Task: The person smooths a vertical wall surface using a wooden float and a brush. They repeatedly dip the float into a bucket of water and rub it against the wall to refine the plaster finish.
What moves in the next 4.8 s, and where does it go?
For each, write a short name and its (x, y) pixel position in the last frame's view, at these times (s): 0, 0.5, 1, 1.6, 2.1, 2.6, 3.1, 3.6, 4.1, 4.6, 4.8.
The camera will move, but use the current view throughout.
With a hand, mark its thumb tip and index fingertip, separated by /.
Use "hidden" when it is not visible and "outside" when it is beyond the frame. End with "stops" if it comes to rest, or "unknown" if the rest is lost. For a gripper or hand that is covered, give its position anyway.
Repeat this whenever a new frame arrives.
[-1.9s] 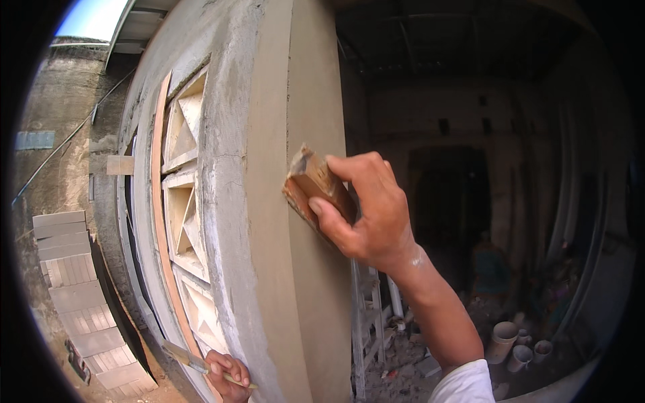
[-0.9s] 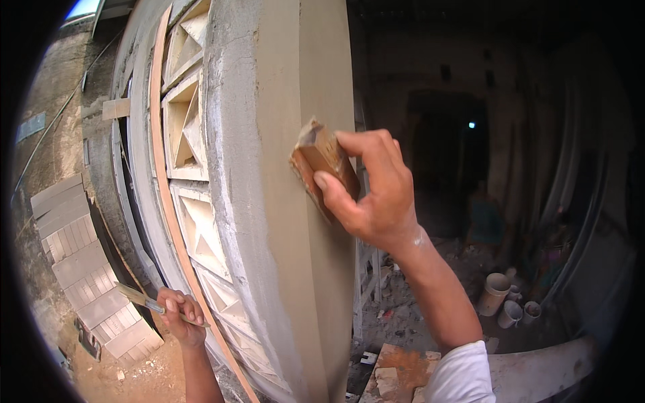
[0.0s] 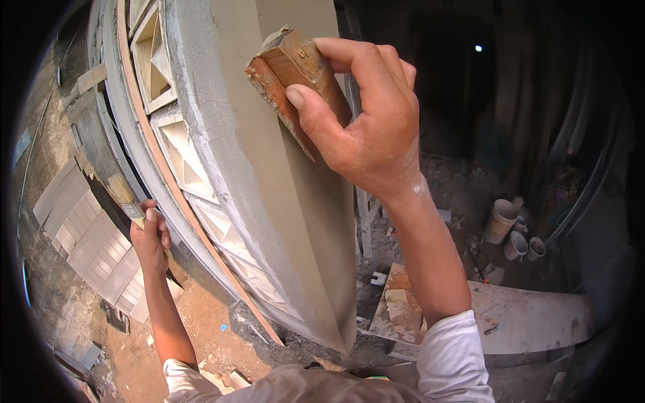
small wooden float: (296, 87) (311, 161) (313, 191) outside outside outside (471, 390) hidden hidden hidden hidden
flat paintbrush: (131, 209) (134, 216) (123, 218) (276, 376) (267, 367) (249, 378) (160, 232) (189, 131) (214, 155) stops
left hand: (145, 211)/(151, 207) (131, 227)/(148, 215) (118, 229)/(137, 218) (269, 373)/(260, 380) (267, 375)/(259, 377) (249, 383)/(241, 386) (177, 253)/(179, 257) (208, 123)/(203, 113) (216, 140)/(213, 130) stops
right hand: (316, 121)/(331, 79) (323, 193)/(340, 159) (325, 220)/(340, 190) outside outside outside (481, 397)/(483, 377) unknown

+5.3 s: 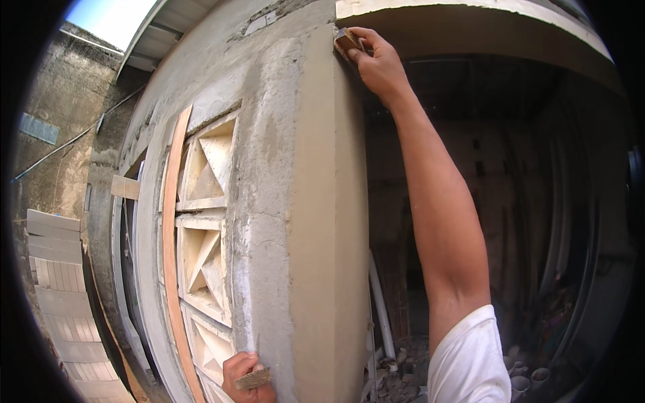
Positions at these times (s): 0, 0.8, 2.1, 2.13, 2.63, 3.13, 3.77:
small wooden float: (348, 44) (349, 77) (348, 63) (346, 63) (347, 79) (393, 104) outside
flat paintbrush: (253, 380) (249, 377) (251, 375) (251, 376) (248, 376) (243, 365) outside
left hand: (259, 369)/(256, 361) (256, 368)/(251, 357) (258, 367)/(255, 360) (258, 367)/(255, 360) (256, 368)/(254, 360) (259, 361)/(245, 350) outside
right hand: (350, 52)/(349, 35) (353, 74)/(357, 58) (345, 52)/(359, 55) (344, 52)/(358, 55) (348, 71)/(359, 68) (395, 94)/(411, 90) outside

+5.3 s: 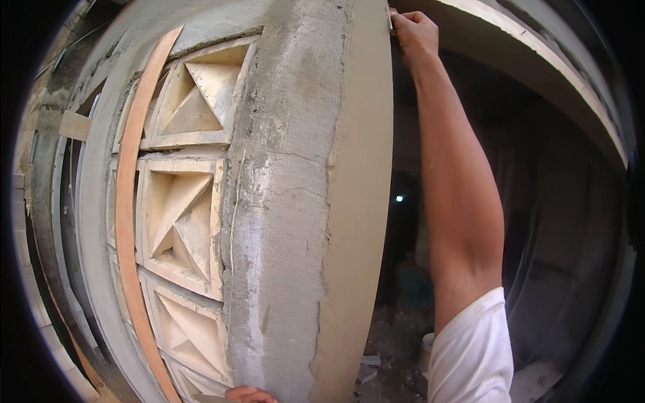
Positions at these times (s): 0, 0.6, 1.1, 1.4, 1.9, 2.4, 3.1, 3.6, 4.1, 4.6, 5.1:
small wooden float: (392, 21) (386, 14) (395, 63) (375, 13) (390, 53) (383, 220) (508, 270) outside (373, 32) outside (431, 12)
flat paintbrush: (214, 399) (192, 393) (175, 386) (176, 391) (181, 392) outside outside hidden hidden hidden hidden
left hand: outside/(248, 385) (231, 399)/(222, 380) (222, 396)/(216, 379) (223, 400)/(218, 384) (217, 395)/(214, 382) (227, 399)/(217, 381) outside outside outside outside outside
right hand: (388, 12)/(395, 21) (395, 10)/(400, 9) (402, 56)/(405, 56) (381, 5)/(385, 12) (395, 48)/(400, 51) (398, 202)/(399, 190) (502, 268)/(535, 227) outside (359, 22)/(378, 14) outside outside/(429, 4)

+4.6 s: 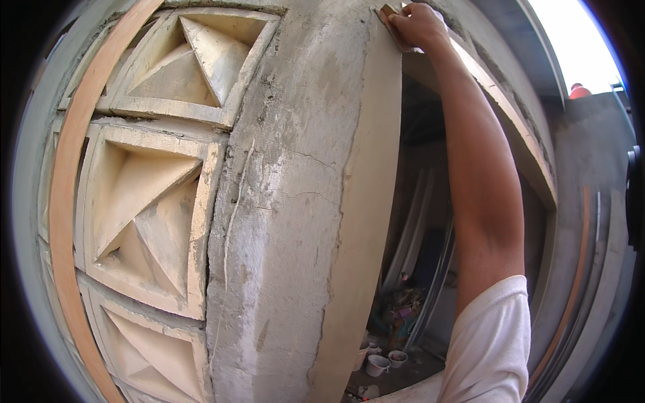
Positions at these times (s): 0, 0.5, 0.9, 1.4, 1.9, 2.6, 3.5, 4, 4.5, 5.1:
small wooden float: (395, 27) (440, 58) (401, 39) (400, 32) (368, 111) (365, 164) outside outside hidden outside
left hand: outside outside outside outside outside outside outside/(170, 386) unknown
right hand: (399, 15)/(409, 21) (450, 48)/(440, 49) (411, 27)/(408, 33) (403, 23)/(401, 30) (372, 96)/(371, 104) (377, 139)/(376, 137) outside outside unknown

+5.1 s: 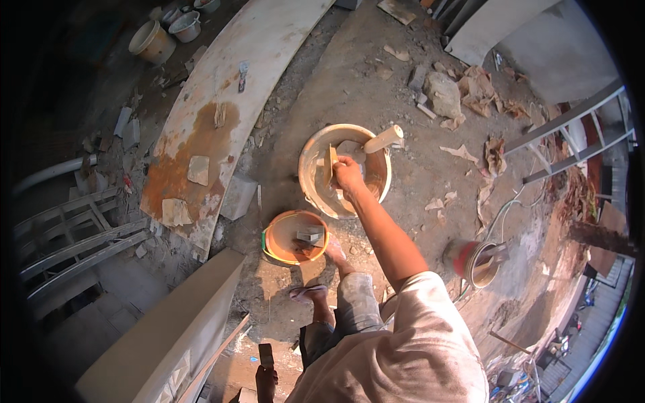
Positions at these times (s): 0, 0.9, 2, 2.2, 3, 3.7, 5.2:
small wooden float: (333, 166) (184, 324) hidden hidden hidden hidden (348, 148)
flat paintbrush: (266, 360) outside hidden hidden hidden hidden hidden
left hand: (271, 366)/(270, 369) outside unknown
right hand: (333, 161)/(332, 160) (200, 334)/(139, 279) unknown

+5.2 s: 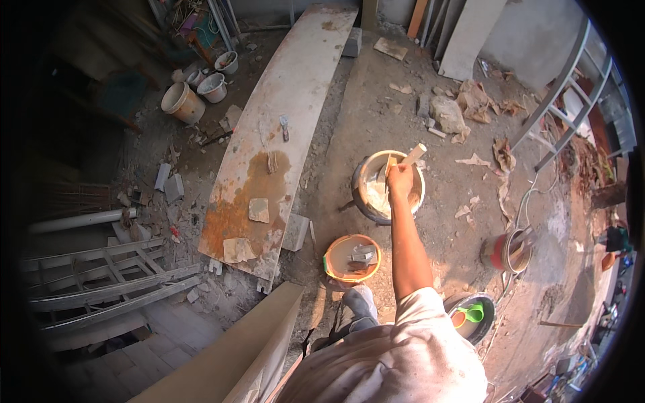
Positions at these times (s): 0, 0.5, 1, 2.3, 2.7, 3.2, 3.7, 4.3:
small wooden float: (391, 168) (371, 197) (344, 201) hidden hidden hidden hidden hidden
right hand: (391, 168)/(393, 169) (373, 188)/(372, 191) (357, 197)/(342, 184) unknown

